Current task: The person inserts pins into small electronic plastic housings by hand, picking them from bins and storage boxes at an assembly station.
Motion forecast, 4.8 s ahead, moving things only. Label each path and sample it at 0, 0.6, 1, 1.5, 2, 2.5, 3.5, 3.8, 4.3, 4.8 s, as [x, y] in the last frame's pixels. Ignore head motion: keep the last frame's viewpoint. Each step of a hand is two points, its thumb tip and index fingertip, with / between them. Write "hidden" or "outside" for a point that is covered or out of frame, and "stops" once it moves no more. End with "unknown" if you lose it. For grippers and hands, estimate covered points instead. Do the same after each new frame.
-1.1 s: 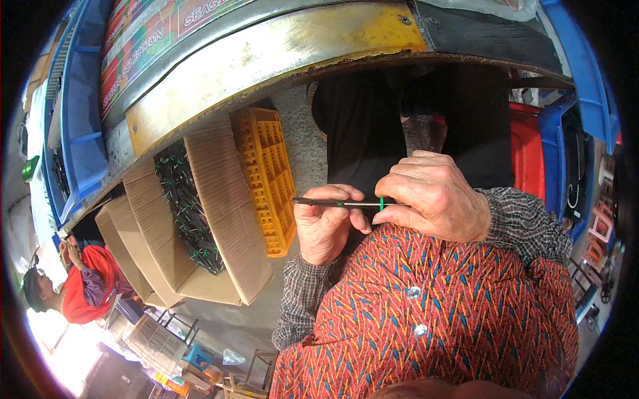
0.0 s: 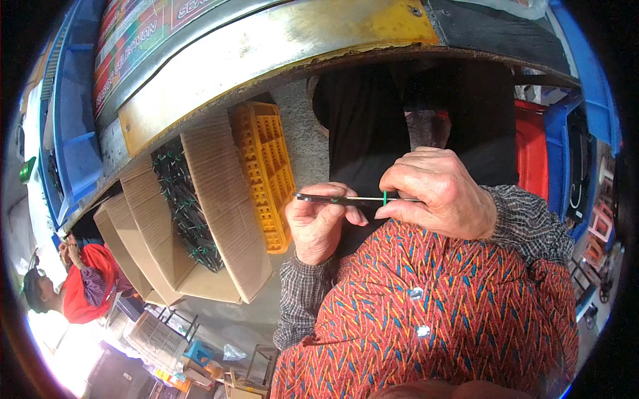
black plastic housing: [323, 199] [323, 201] [336, 203] [320, 202] [315, 203] [320, 203] [333, 203] [338, 196] [346, 193] [348, 194]
metal pin with green disc: [384, 199] [378, 203] [380, 201] [382, 203] [372, 206] [373, 205] [381, 207] [383, 209] [386, 203] [383, 198]
left hand: [339, 209]/[339, 191] [340, 211]/[340, 193] [349, 206]/[347, 192] [336, 210]/[334, 193] [335, 213]/[335, 195] [340, 212]/[339, 196] [346, 209]/[347, 199] [351, 212]/[352, 202] [350, 208]/[350, 200] [350, 206]/[348, 198]
right hand: [386, 220]/[403, 197] [377, 221]/[399, 200] [380, 215]/[401, 198] [383, 220]/[404, 200] [374, 226]/[388, 203] [373, 221]/[395, 201] [380, 222]/[392, 203] [387, 222]/[396, 205] [389, 215]/[395, 194] [388, 216]/[396, 196]

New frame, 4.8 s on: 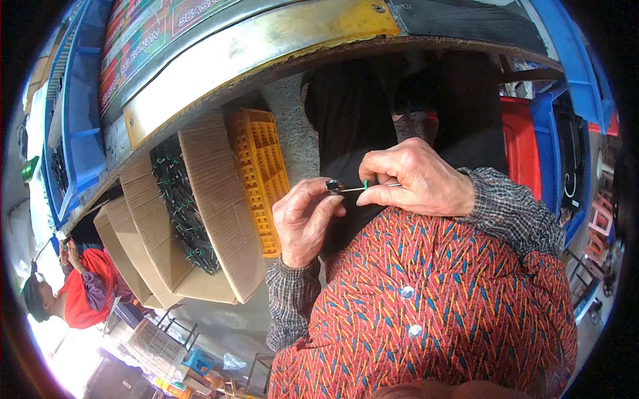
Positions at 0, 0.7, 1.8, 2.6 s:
right hand: [371, 203]/[377, 184] [373, 194]/[368, 180] [365, 197]/[367, 173] [362, 188]/[365, 173]

